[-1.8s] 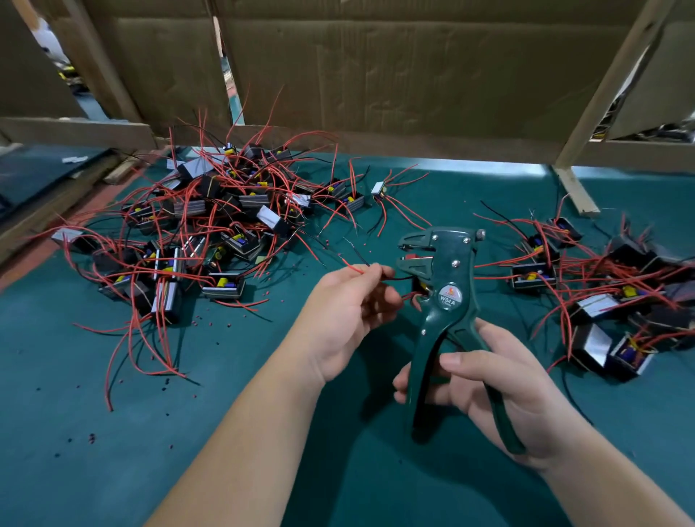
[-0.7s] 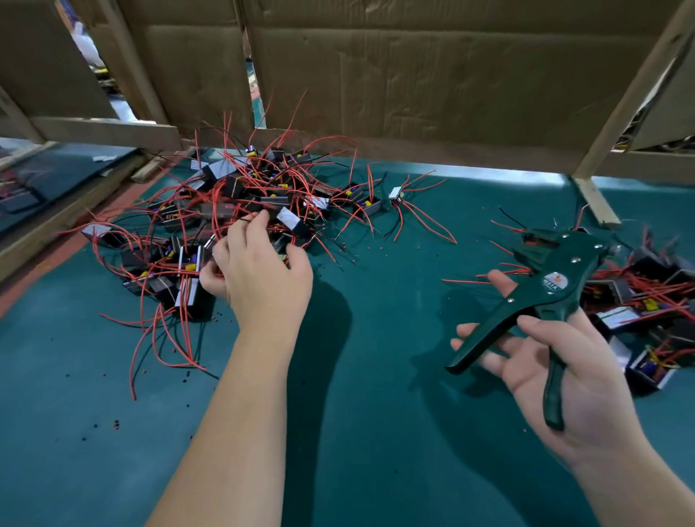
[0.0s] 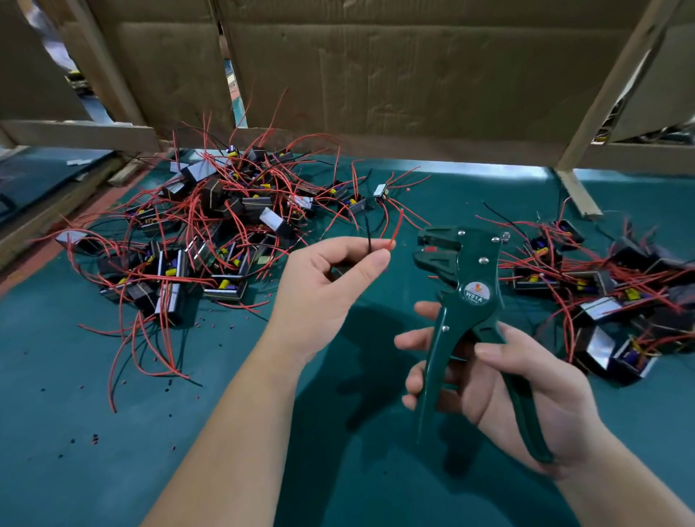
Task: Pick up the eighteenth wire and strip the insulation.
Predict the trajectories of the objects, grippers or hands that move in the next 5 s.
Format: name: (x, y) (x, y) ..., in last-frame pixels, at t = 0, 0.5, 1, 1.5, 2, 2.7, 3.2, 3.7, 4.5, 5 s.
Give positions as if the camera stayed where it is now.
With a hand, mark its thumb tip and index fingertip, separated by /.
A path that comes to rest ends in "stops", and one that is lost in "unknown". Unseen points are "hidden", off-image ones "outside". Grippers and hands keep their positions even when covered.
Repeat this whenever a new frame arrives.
green wire stripper: (470, 312) (468, 320) (466, 329) (463, 329) (465, 330) (473, 330) (479, 317) (456, 331) (461, 332) (467, 335)
left hand: (384, 255)/(393, 243) (391, 256)/(394, 253) (389, 257)/(392, 250) (386, 257)/(389, 252) (385, 258)/(388, 253) (361, 236)/(388, 244) (374, 253)/(371, 238) (389, 261)/(404, 266) (387, 262)/(394, 265) (385, 258)/(395, 260)
right hand: (471, 360)/(407, 313) (445, 359)/(397, 316) (449, 378)/(409, 347) (457, 378)/(408, 346) (454, 378)/(412, 350) (465, 349)/(424, 354) (471, 333)/(427, 329) (462, 371)/(404, 348) (449, 368)/(411, 353) (456, 369)/(414, 355)

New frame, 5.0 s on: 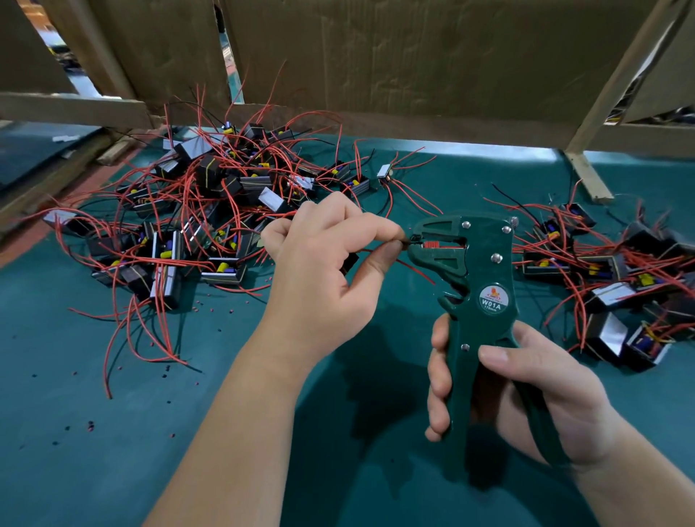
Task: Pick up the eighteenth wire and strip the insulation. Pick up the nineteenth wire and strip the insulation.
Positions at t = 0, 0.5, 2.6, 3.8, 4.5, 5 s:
green wire stripper: (485, 319) (482, 317) (634, 259) (547, 281) (483, 300) (479, 309)
small black module with red and black wires: (254, 180) (254, 180) (283, 182) (365, 277) (350, 261) hidden
left hand: (395, 238)/(405, 240) (373, 236)/(391, 215) (292, 210)/(311, 188) (374, 229)/(383, 227) (397, 230)/(403, 237) (398, 223)/(403, 237)
right hand: (475, 355)/(426, 340) (482, 322)/(431, 342) outside (525, 293)/(491, 268) (501, 303)/(413, 285) unknown

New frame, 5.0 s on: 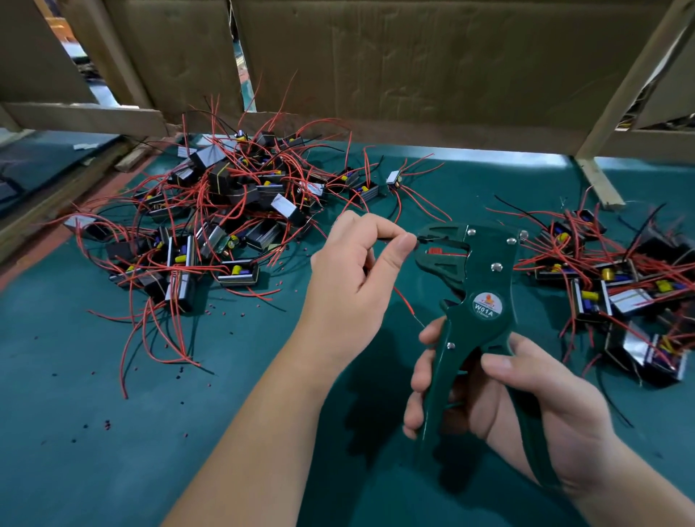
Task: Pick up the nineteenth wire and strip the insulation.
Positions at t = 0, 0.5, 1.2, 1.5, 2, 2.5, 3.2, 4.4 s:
green wire stripper: (488, 316) (483, 327) (492, 325) (493, 327) (497, 323) (511, 306) (489, 320) (493, 327)
left hand: (407, 230)/(413, 244) (406, 234)/(411, 250) (408, 226)/(418, 246) (411, 231)/(418, 250) (404, 236)/(414, 249) (421, 295)/(422, 290) (414, 244)/(417, 241) (418, 249)/(426, 243)

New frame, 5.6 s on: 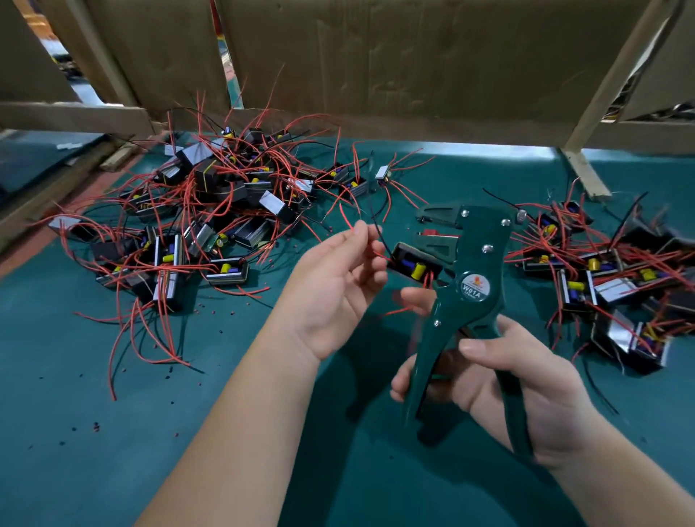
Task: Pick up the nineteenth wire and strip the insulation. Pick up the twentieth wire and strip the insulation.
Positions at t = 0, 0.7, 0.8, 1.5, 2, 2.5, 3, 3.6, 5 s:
green wire stripper: (467, 305) (544, 270) (535, 274) (490, 292) (473, 308) (471, 316) (472, 319) (479, 314) (464, 320)
small black module with red and black wires: (226, 272) (207, 271) (205, 271) (360, 286) hidden hidden hidden hidden hidden
left hand: (367, 224)/(382, 232) (285, 264)/(263, 248) (269, 255)/(267, 249) (376, 239)/(391, 232) (395, 245)/(401, 253) (389, 236)/(398, 243) (387, 237)/(395, 244) (388, 245)/(394, 237) (394, 252)/(399, 251)
right hand: (457, 360)/(399, 301) (499, 304)/(496, 245) (495, 308)/(491, 249) (501, 335)/(420, 288) (483, 345)/(401, 322) (459, 364)/(412, 340) (454, 362)/(418, 342) (448, 336)/(427, 343) (458, 349)/(408, 344)

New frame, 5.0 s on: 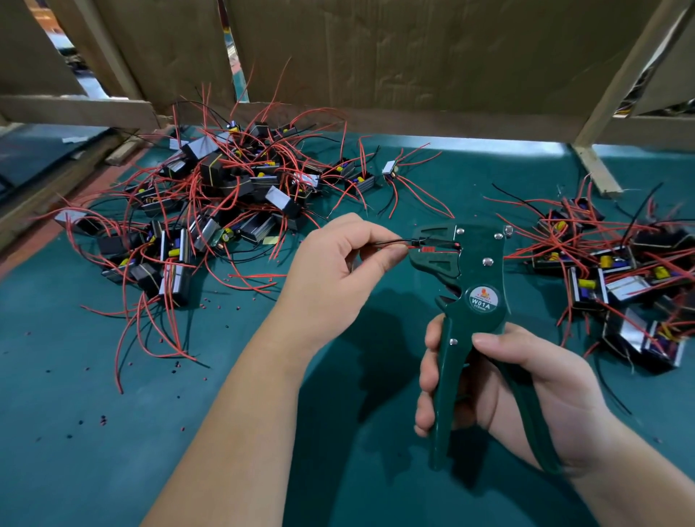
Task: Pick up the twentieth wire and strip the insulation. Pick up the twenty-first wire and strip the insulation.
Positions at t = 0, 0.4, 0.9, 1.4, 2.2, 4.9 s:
green wire stripper: (477, 317) (491, 311) (515, 291) (484, 296) (546, 274) hidden
small black module with red and black wires: hidden hidden (371, 303) (435, 278) hidden hidden
left hand: (403, 247)/(408, 247) (395, 255)/(403, 231) (389, 321)/(364, 275) (428, 309)/(423, 255) (256, 247)/(238, 216) (384, 260)/(316, 290)
right hand: (471, 346)/(418, 341) (462, 331)/(447, 351) (500, 308)/(453, 293) (468, 346)/(426, 306) (509, 305)/(502, 267) unknown

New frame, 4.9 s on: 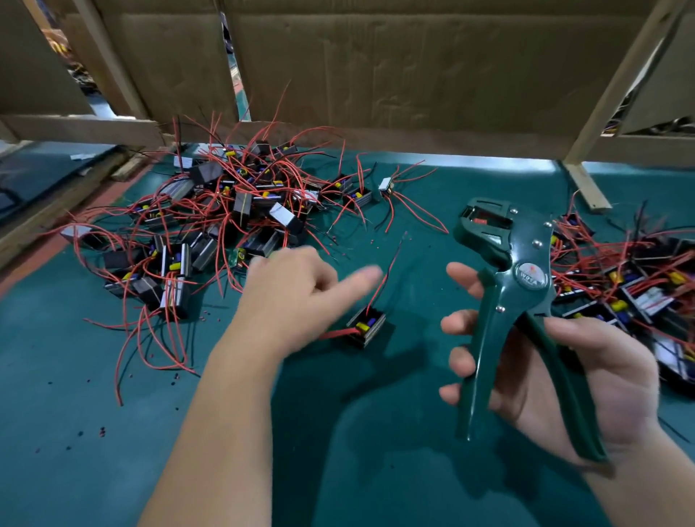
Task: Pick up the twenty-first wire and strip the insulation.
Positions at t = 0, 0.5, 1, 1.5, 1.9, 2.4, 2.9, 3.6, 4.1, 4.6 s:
green wire stripper: hidden hidden (493, 301) (484, 314) (483, 328) (479, 330) (504, 311) (472, 329) (474, 334) (478, 339)
small black module with red and black wires: (366, 326) (366, 337) (366, 349) (361, 326) (359, 327) hidden hidden hidden hidden hidden
left hand: (377, 275)/(312, 304) (373, 273)/(388, 258) (396, 252)/(404, 255) (404, 255)/(404, 257) (409, 260)/(410, 268) (403, 261)/(407, 271) (382, 244)/(405, 248) (398, 258)/(405, 261) (396, 261)/(403, 265) (392, 264)/(399, 267)

